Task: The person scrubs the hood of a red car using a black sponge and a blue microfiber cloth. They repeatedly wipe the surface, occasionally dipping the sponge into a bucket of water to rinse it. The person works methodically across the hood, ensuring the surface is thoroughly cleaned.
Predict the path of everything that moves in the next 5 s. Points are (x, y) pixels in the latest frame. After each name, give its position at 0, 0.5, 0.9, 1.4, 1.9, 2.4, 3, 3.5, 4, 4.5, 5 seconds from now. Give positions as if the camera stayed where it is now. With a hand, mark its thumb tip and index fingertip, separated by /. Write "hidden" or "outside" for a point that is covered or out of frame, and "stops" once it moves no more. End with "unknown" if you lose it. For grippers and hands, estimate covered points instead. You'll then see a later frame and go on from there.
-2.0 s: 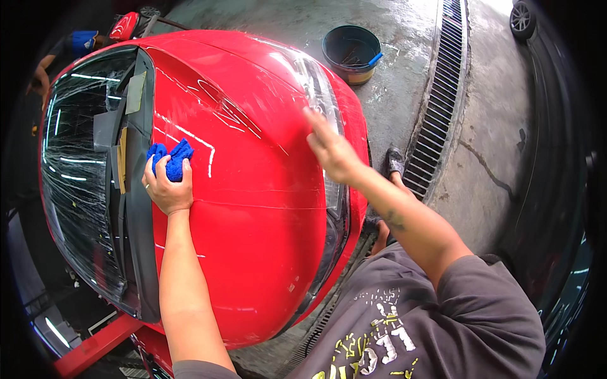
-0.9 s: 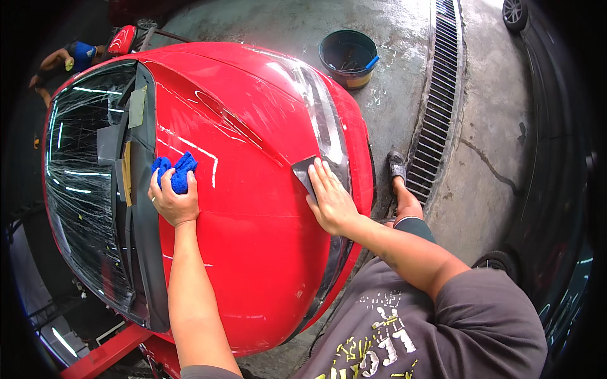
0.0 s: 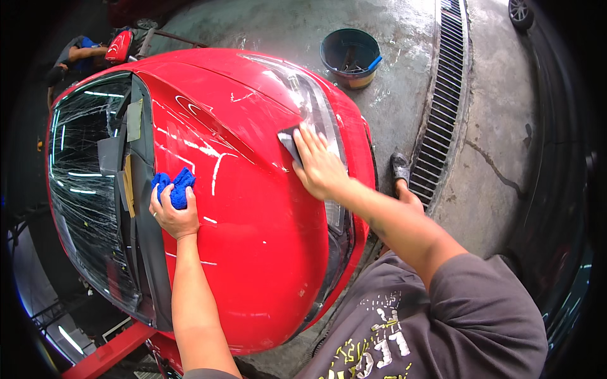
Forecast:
flat black sponge pad: (292, 143) (295, 142) (289, 138) (241, 102) (232, 100) (210, 89) hidden hidden hidden hidden (300, 180)
right hand: (296, 166)/(300, 132) (308, 161)/(295, 131) (302, 155)/(287, 126) (254, 120)/(243, 91) (243, 116)/(234, 90) (211, 103)/(207, 81) (241, 139)/(237, 111) (237, 135)/(231, 108) (230, 131)/(225, 105) (238, 128)/(234, 102) (302, 201)/(299, 169)

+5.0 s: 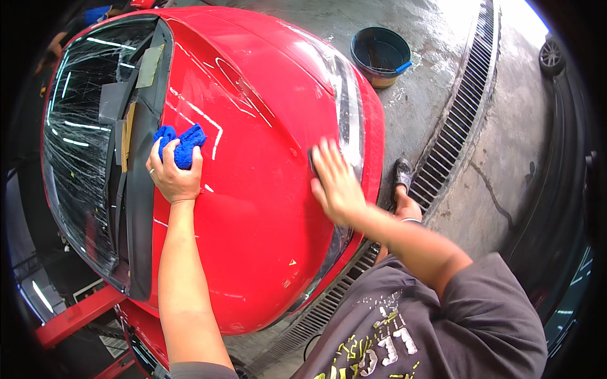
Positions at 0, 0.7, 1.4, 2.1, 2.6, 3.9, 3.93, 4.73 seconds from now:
blue microfiber cloth: (180, 145) (242, 165) (302, 149) (208, 188) (207, 187) stops
flat black sponge pad: (316, 161) (407, 165) (391, 151) (318, 222) (319, 190) (319, 111) (318, 127) (318, 185)
left hand: (193, 147)/(175, 140) (283, 163)/(259, 151) (334, 155)/(330, 147) (223, 189)/(208, 189) (222, 187)/(208, 185) (227, 191)/(213, 188) (227, 192)/(213, 189) (225, 187)/(209, 185)
right hand: (313, 183)/(317, 150) (411, 164)/(410, 161) (389, 159)/(378, 146) (315, 237)/(324, 212) (313, 206)/(327, 181) (318, 130)/(330, 104) (319, 150)/(328, 122) (312, 212)/(325, 184)

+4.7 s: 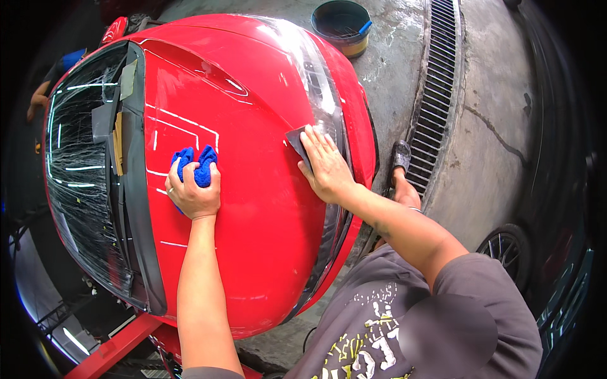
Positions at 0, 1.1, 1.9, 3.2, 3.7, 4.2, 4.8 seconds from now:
blue microfiber cloth: (195, 165) (196, 171) (194, 169) (197, 166) (199, 165) (197, 171) (170, 159)
flat black sponge pad: (300, 143) (278, 130) (311, 186) (288, 83) (286, 69) (285, 105) (271, 109)
left hand: (210, 166)/(195, 166) (214, 170)/(199, 171) (209, 168)/(194, 169) (213, 165)/(198, 166) (214, 165)/(200, 166) (211, 168)/(196, 167) (182, 152)/(169, 156)
right hand: (302, 172)/(306, 140) (283, 143)/(275, 111) (310, 200)/(312, 168) (291, 111)/(295, 82) (296, 97)/(294, 66) (292, 120)/(288, 90) (271, 118)/(260, 87)

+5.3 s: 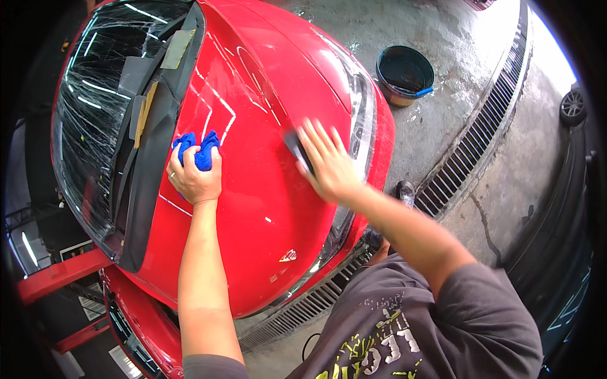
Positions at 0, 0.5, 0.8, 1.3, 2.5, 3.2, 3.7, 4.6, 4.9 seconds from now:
flat black sponge pad: (299, 150) (302, 160) (313, 129) (333, 146) (324, 106) (330, 147) (317, 153) (249, 44) (269, 96)
right hand: (296, 163)/(302, 128) (299, 173)/(308, 139) (310, 154)/(323, 123) (327, 172)/(344, 139) (333, 130)/(327, 93) (328, 158)/(325, 123) (313, 160)/(313, 123) (256, 69)/(261, 43) (275, 113)/(273, 79)

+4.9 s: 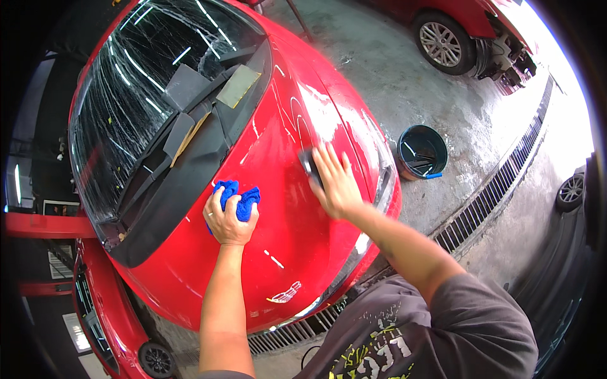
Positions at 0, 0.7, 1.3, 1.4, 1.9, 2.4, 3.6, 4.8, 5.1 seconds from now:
blue microfiber cloth: (236, 200) (263, 226) (325, 160) (310, 118) (408, 111) (405, 162) (273, 107) (265, 158) (260, 164)
flat black sponge pad: (310, 166) (374, 243) (471, 219) (471, 205) (437, 165) hidden (346, 142) (320, 118) (325, 217)
left hand: (251, 202)/(238, 197) (283, 224)/(272, 221) (351, 168)/(348, 157) (333, 124)/(329, 113) (412, 116)/(406, 109) (410, 172)/(408, 159) (288, 100)/(258, 83) (271, 173)/(262, 148) (268, 175)/(258, 150)
right hand: (312, 183)/(318, 151) (378, 253)/(378, 242) (468, 227)/(471, 224) (469, 213)/(475, 210) (440, 170)/(444, 167) (420, 165)/(418, 156) (350, 163)/(355, 135) (315, 145)/(327, 121) (321, 229)/(328, 199)

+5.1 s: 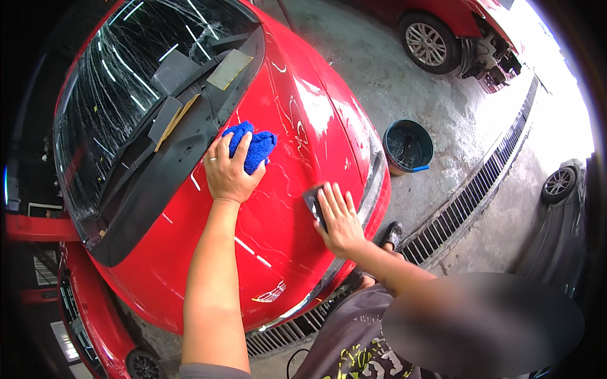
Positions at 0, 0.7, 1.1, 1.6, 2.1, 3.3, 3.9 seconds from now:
flat black sponge pad: (316, 204) (303, 81) (286, 98) (288, 73) (286, 63) (330, 225) (334, 233)
right hand: (311, 217)/(319, 185) (298, 104)/(309, 84) (286, 117)/(296, 93) (286, 94)/(298, 74) (283, 84)/(293, 67) (325, 240)/(342, 214) (329, 244)/(347, 220)

